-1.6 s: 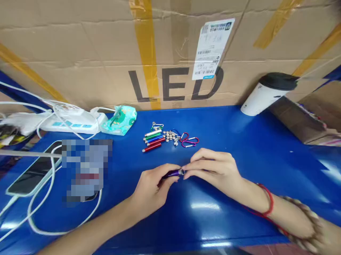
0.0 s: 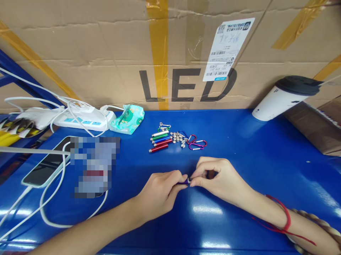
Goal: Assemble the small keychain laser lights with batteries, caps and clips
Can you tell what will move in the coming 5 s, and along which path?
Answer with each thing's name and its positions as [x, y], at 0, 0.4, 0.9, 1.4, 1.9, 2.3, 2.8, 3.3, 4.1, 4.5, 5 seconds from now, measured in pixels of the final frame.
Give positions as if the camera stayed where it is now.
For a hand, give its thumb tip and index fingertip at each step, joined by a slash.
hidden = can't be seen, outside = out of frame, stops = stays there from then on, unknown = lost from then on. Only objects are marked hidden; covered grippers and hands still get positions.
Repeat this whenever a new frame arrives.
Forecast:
purple laser light body: [181, 181] [179, 178] [182, 183] [180, 179] [177, 177] [179, 181] [180, 186] [178, 185] [180, 183] [179, 175] [179, 180]
left hand: [183, 183]/[183, 191] [183, 180]/[182, 182] [185, 184]/[184, 191] [185, 181]/[192, 177] [183, 177]/[189, 174] [185, 183]/[185, 184] [185, 189]/[182, 193] [184, 186]/[184, 192] [186, 185]/[190, 182] [183, 177]/[190, 173] [183, 180]/[190, 178]
right hand: [186, 180]/[192, 183] [188, 174]/[193, 178] [189, 180]/[194, 194] [187, 173]/[199, 195] [190, 177]/[190, 173] [192, 180]/[193, 183] [191, 184]/[192, 190] [185, 186]/[197, 192] [188, 183]/[197, 185] [188, 177]/[193, 179] [189, 181]/[192, 184]

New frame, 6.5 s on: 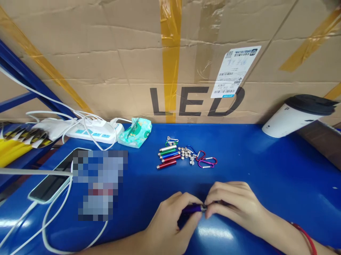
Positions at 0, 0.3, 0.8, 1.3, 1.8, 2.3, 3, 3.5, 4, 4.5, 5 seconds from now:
left hand: [196, 211]/[203, 211] [197, 216]/[204, 215] [199, 209]/[205, 207] [199, 207]/[210, 204] [198, 205]/[208, 203] [198, 205]/[208, 202] [198, 206]/[208, 202] [198, 205]/[208, 202] [198, 207]/[206, 204] [199, 207]/[209, 206] [199, 207]/[208, 208]

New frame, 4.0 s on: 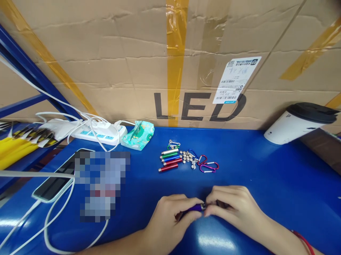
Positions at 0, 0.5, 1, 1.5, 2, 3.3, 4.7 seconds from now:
purple laser light body: [192, 209] [192, 209] [192, 210] [194, 209] [194, 210] [184, 197] [191, 207]
left hand: [199, 211]/[207, 209] [200, 212]/[210, 211] [200, 212]/[209, 213] [198, 208]/[206, 225] [199, 208]/[207, 224] [190, 195]/[191, 195] [200, 208]/[204, 215]
right hand: [204, 210]/[208, 210] [205, 209]/[210, 212] [205, 209]/[209, 214] [207, 211]/[210, 214] [210, 214]/[209, 212] [210, 204]/[208, 204] [216, 203]/[207, 201]

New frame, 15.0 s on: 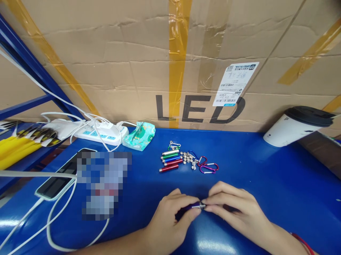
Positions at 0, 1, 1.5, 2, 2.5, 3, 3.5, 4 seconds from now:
purple laser light body: [190, 208] [195, 223] [198, 227] [198, 223] [193, 215] [185, 197] [189, 203] [191, 206]
small silver end cap: [203, 205] [208, 224] [207, 229] [206, 223] [204, 214] [197, 195] [200, 203] [202, 205]
left hand: [198, 206]/[203, 214] [208, 223]/[201, 235] [209, 228]/[200, 234] [208, 224]/[200, 231] [199, 216]/[206, 217] [194, 198]/[200, 200] [195, 203]/[204, 207] [196, 206]/[203, 213]
right hand: [209, 205]/[203, 205] [201, 225]/[208, 231] [204, 225]/[208, 242] [207, 224]/[204, 230] [200, 216]/[211, 240] [202, 204]/[199, 196] [209, 203]/[203, 206] [207, 204]/[203, 209]

